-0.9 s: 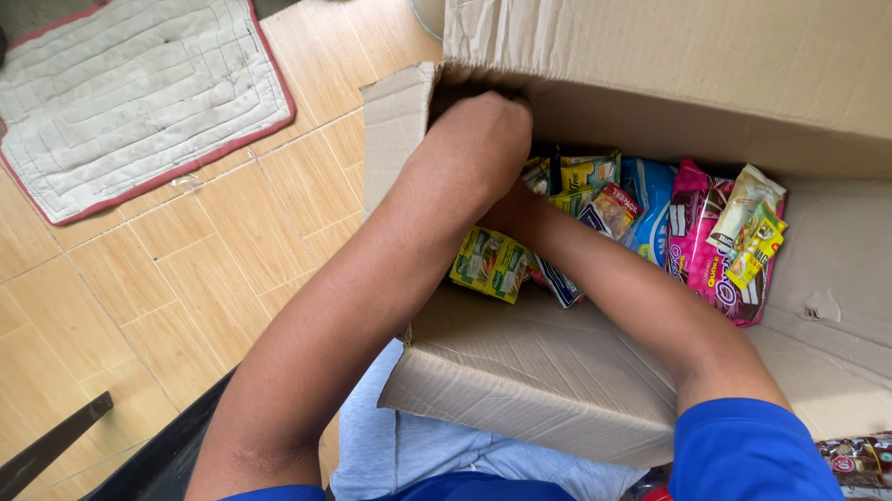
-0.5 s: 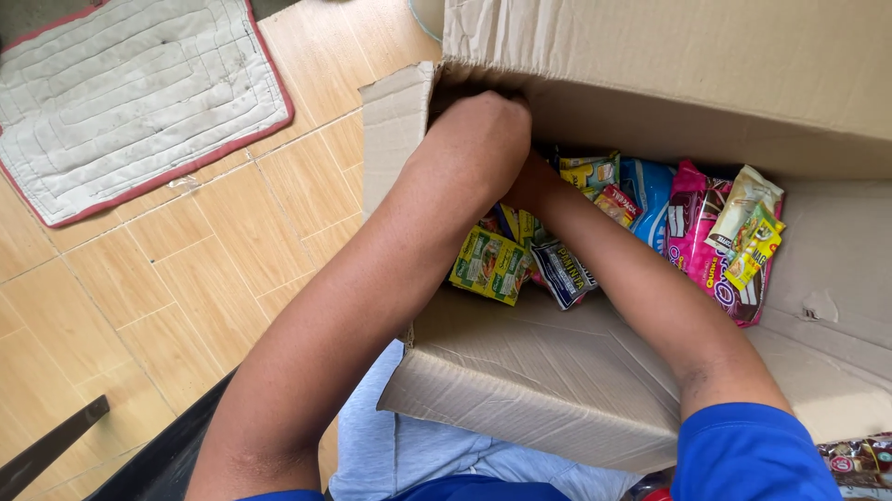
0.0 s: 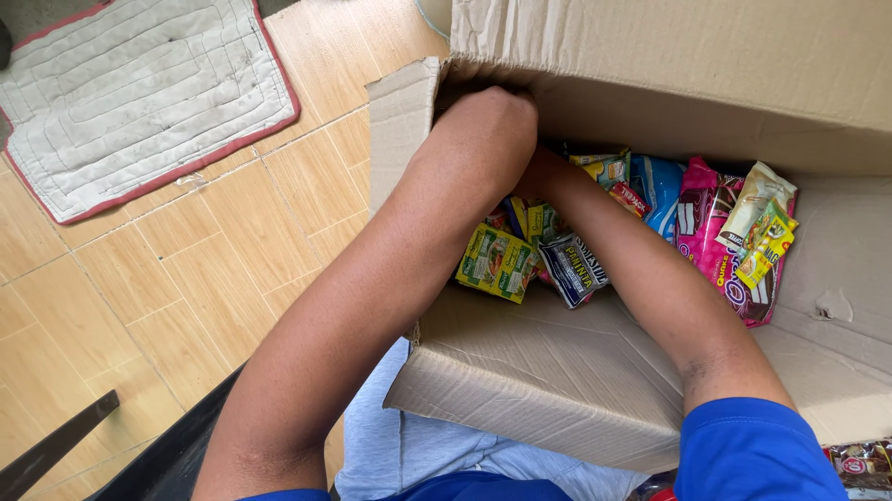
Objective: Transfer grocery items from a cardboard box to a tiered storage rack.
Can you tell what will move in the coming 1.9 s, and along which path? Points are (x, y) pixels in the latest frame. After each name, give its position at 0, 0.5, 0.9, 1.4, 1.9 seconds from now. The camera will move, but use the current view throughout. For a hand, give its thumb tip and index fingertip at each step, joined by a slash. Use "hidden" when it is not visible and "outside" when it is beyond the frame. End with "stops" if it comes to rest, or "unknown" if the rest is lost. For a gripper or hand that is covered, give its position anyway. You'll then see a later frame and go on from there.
green and yellow seasoning sachets: (496, 262) (511, 261) (517, 277) (509, 270) (528, 266)
left hand: (506, 133)/(513, 134) (512, 144)/(518, 148) (516, 150)/(520, 151) (514, 147)/(518, 146) (507, 144)/(515, 136)
right hand: (495, 203)/(482, 167) (532, 228)/(506, 207) (553, 245)/(486, 248) (505, 198)/(509, 168) (507, 181)/(527, 167)

